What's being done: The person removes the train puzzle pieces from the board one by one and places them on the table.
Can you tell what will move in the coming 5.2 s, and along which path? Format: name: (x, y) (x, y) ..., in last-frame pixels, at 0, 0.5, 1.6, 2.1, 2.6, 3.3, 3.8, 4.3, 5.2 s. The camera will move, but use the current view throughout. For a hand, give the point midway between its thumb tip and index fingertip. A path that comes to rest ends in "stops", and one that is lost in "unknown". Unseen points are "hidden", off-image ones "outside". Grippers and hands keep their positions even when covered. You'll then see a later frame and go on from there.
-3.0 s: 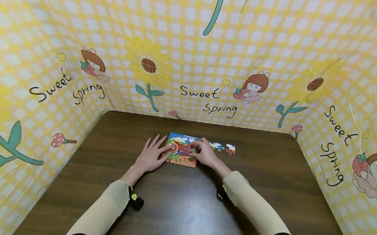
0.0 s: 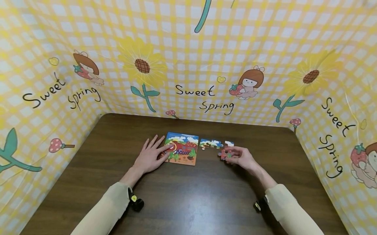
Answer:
right hand: (218, 153) (220, 154) (221, 157) (222, 153) (215, 149) (185, 147) (178, 146) (176, 148) (175, 149)

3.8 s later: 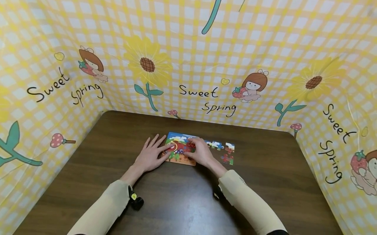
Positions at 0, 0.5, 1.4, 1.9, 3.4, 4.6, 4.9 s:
red train center puzzle piece with wheels: (182, 149) (182, 148) (182, 148) (183, 148) (182, 146) (210, 152) (212, 154)
right hand: (179, 145) (177, 148) (176, 148) (176, 147) (178, 144) (206, 150) (209, 152)

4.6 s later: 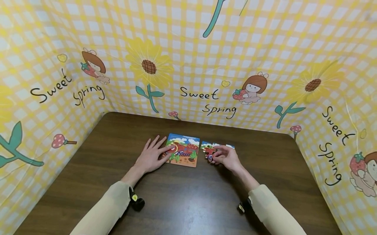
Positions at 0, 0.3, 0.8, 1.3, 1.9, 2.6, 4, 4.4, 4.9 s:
right hand: (207, 152) (209, 153) (210, 154) (211, 154) (211, 155) (211, 152) (180, 141) (175, 144) (171, 144)

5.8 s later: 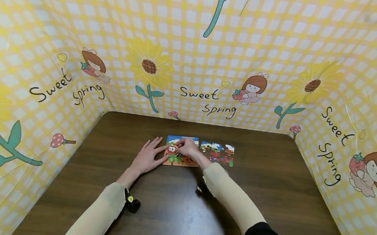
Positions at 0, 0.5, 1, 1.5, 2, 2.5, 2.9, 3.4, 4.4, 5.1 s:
train face puzzle piece: (173, 149) (173, 150) (173, 150) (172, 149) (173, 149) (173, 151) (175, 148) (175, 150) (187, 144) (203, 151)
right hand: (169, 147) (170, 146) (171, 147) (172, 146) (170, 149) (171, 150) (173, 146) (170, 150) (182, 145) (198, 151)

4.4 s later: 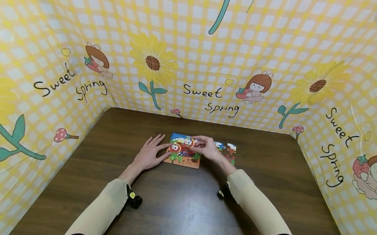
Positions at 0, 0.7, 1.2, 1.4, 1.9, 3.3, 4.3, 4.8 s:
train face puzzle piece: (189, 142) (205, 149) (206, 151) (205, 151) (203, 152) hidden hidden hidden
right hand: (185, 143) (200, 149) (200, 150) (201, 150) (196, 151) (182, 154) stops

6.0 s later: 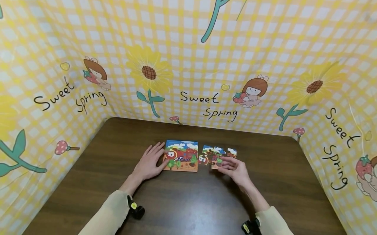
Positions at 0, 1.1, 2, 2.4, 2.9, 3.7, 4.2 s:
corner puzzle piece with cactus and rock: (217, 163) (230, 174) stops
right hand: (213, 163) (226, 172) (222, 165) (201, 159) (182, 157) (173, 160) (173, 163)

